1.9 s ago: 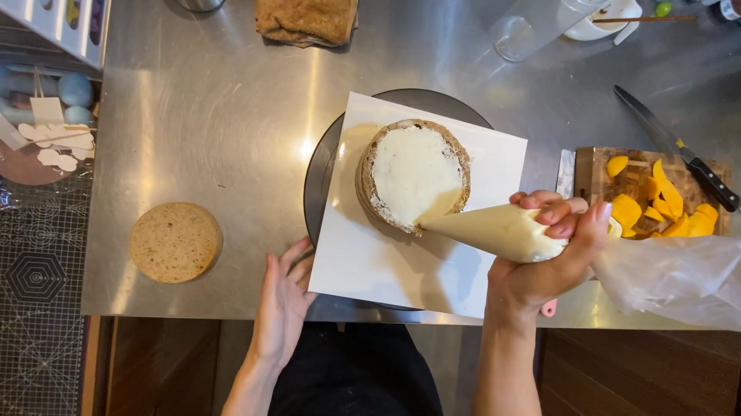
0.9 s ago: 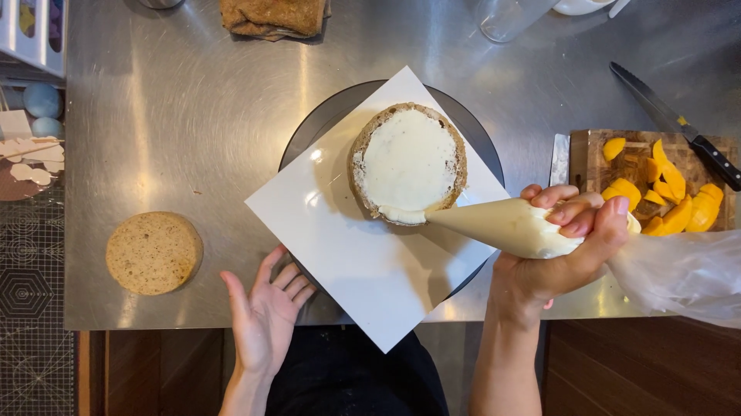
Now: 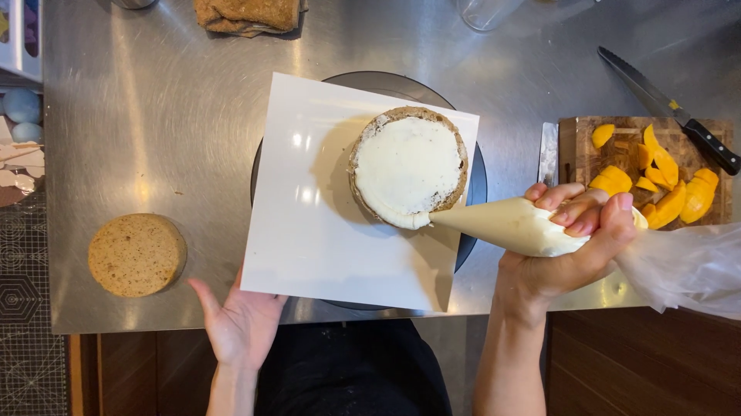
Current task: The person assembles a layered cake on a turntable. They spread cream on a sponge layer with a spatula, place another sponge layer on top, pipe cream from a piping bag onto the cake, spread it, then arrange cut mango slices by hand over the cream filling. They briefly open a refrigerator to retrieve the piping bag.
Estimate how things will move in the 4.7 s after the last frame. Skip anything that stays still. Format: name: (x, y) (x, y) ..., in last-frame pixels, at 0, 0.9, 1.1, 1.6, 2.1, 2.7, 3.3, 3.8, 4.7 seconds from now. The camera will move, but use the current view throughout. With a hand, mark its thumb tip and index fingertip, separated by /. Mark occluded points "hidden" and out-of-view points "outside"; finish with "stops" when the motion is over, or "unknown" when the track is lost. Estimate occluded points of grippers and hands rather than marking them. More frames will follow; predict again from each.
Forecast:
piping bag of cream: (530, 226) (535, 241) (534, 243) (527, 246) (518, 241) (507, 230) (502, 207) (509, 189) (729, 286)
cream-topped layered sponge cake: (410, 168) (411, 187) (406, 191) (393, 202) (381, 209) (364, 209) (356, 197) (355, 191) (386, 154)
white square cake board: (360, 193) (349, 176) (347, 173) (355, 160) (363, 162) (377, 173) (389, 183) (385, 200) (395, 198)
dark round turntable: (369, 191) (362, 184) (359, 183) (358, 180) (358, 181) (365, 181) (369, 184) (371, 191) (388, 185)
left hand: (185, 282)/(260, 244) (192, 279)/(265, 249) (198, 281)/(274, 249) (195, 283)/(269, 250) (191, 290)/(270, 250) (185, 296)/(266, 252) (183, 293)/(264, 249) (183, 287)/(265, 244) (199, 219)/(274, 212)
right hand: (637, 207)/(581, 234) (636, 215)/(583, 251) (636, 215)/(582, 253) (621, 215)/(570, 254) (605, 209)/(570, 247) (595, 193)/(561, 233) (596, 163)/(557, 209) (603, 142)/(565, 193) (659, 248)/(701, 243)

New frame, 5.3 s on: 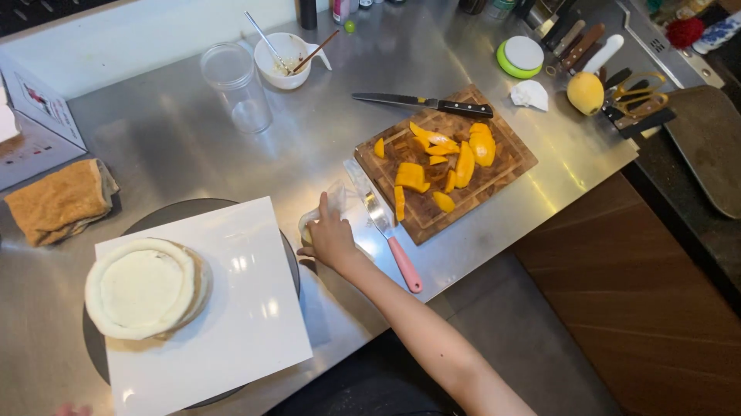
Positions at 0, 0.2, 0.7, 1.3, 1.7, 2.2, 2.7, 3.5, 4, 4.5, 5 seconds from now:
mango slice: hidden hidden hidden (383, 160) (385, 155) (289, 170) (121, 290) (128, 290) (118, 289) (112, 311) (112, 311)
left hand: (59, 392)/(92, 373) outside (247, 304)/(224, 287) (231, 326)/(210, 313) (218, 320)/(208, 302) (142, 353)/(151, 327) (103, 349)/(109, 331) (121, 345)/(125, 328) (112, 349)/(113, 330) (114, 353)/(91, 337) (146, 371)/(119, 369)
right hand: (303, 255)/(316, 227) (354, 209)/(350, 202) (416, 182)/(385, 159) (395, 165)/(386, 149) (389, 161)/(393, 150) (305, 163)/(302, 148) (120, 274)/(128, 268) (127, 276)/(129, 261) (116, 288)/(112, 265) (399, 155)/(401, 152) (422, 163)/(446, 151)

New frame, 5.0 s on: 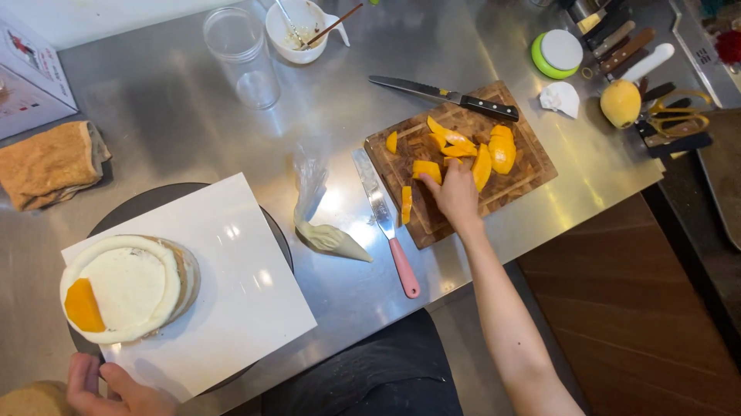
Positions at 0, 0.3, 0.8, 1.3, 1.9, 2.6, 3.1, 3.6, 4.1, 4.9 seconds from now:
mango slice: hidden hidden (438, 168) (403, 150) (105, 332) (122, 325) (116, 327) (127, 324) stops
left hand: (112, 371)/(84, 366) (118, 369)/(101, 364) (128, 375)/(120, 361) (125, 385)/(113, 372) (79, 372)/(57, 369) (117, 352)/(105, 344) (109, 336)/(101, 327) (106, 354)/(98, 350) (65, 399)/(34, 393) (66, 404)/(53, 392)
right hand: (422, 176)/(449, 166) (431, 167)/(443, 163) (433, 175)/(448, 169) (418, 155)/(417, 144) (121, 322)/(126, 310) (126, 320)/(123, 302) (261, 231)/(260, 229) (494, 179)/(495, 176) (435, 169)/(411, 155) (407, 161)/(415, 150)

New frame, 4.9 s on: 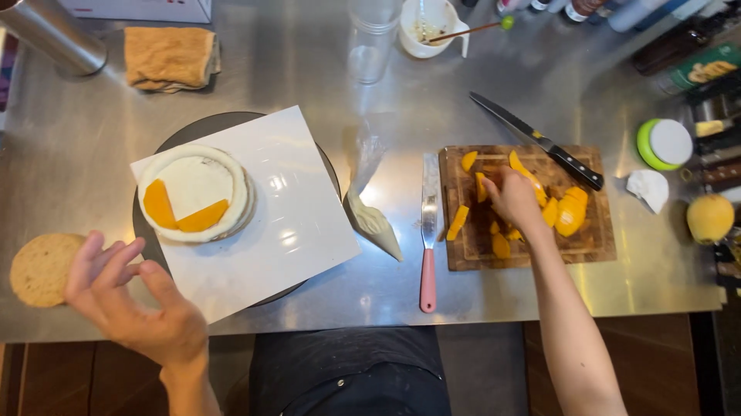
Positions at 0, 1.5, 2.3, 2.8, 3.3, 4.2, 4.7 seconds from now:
mango slice: (482, 187) (212, 181) stops
mango slice: hidden hidden hidden (508, 210) (500, 182) (164, 170) (173, 165)
left hand: (143, 263)/(137, 248) (113, 244)/(92, 231) (103, 263)/(96, 248) (254, 263)/(247, 243) (200, 286)/(187, 275) (119, 172)/(112, 160) (145, 169)/(141, 168)
right hand: (482, 186)/(494, 178) (212, 191)/(214, 163) (229, 173)/(240, 160) (509, 220)/(516, 206) (508, 183)/(502, 169) (157, 167)/(170, 159) (169, 160)/(175, 154)

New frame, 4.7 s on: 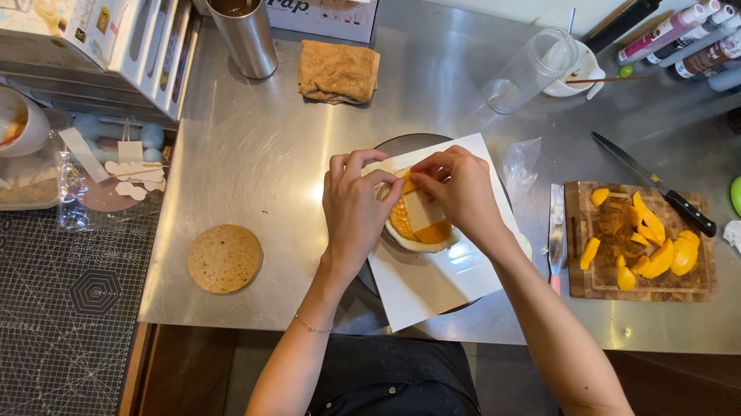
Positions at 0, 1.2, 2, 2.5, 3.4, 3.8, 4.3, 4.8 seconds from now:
mango slice: hidden hidden hidden (705, 265) (713, 243) (715, 242) outside (500, 208)
left hand: (400, 183)/(395, 182) (533, 266)/(532, 244) (575, 263)/(578, 247) (562, 262)/(565, 245) (548, 270)/(550, 255) (543, 270)/(543, 256) (557, 267)/(554, 250) (432, 282)/(428, 265)
right hand: (416, 177)/(419, 171) (680, 259)/(678, 267) (679, 227)/(711, 235) (717, 264)/(721, 264) outside (711, 249)/(716, 239) outside (506, 219)/(501, 196)

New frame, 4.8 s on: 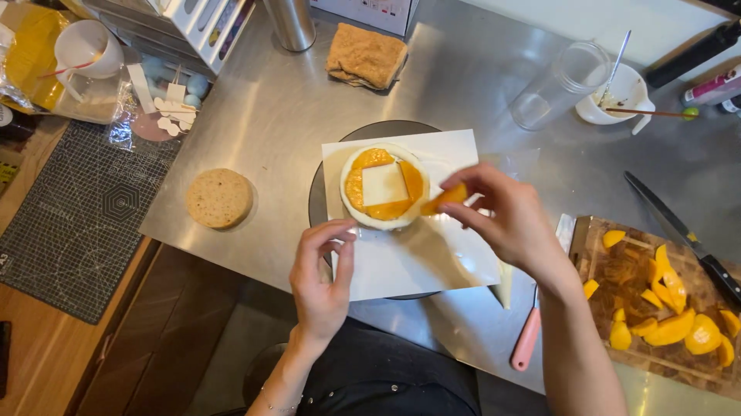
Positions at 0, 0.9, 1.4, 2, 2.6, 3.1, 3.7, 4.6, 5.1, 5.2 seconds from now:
mango slice: (446, 199) (376, 193) (366, 183) stops
mango slice: (726, 350) (726, 350) (726, 350) (726, 350) outside (412, 198) (377, 196) stops
left hand: (353, 245)/(350, 227) (284, 214)/(279, 202) (300, 215)/(296, 203) (299, 240)/(291, 218) (300, 219)/(294, 203) (300, 208)/(295, 189) (305, 201)/(300, 181) (299, 199)/(299, 184) (301, 212)/(296, 197) (301, 213)/(297, 198)
right hand: (443, 208)/(447, 186) (377, 184)/(371, 175) (390, 180)/(392, 168) outside outside (426, 207)/(429, 194) (383, 192)/(384, 182) outside (708, 319)/(734, 339) (706, 319)/(731, 336)

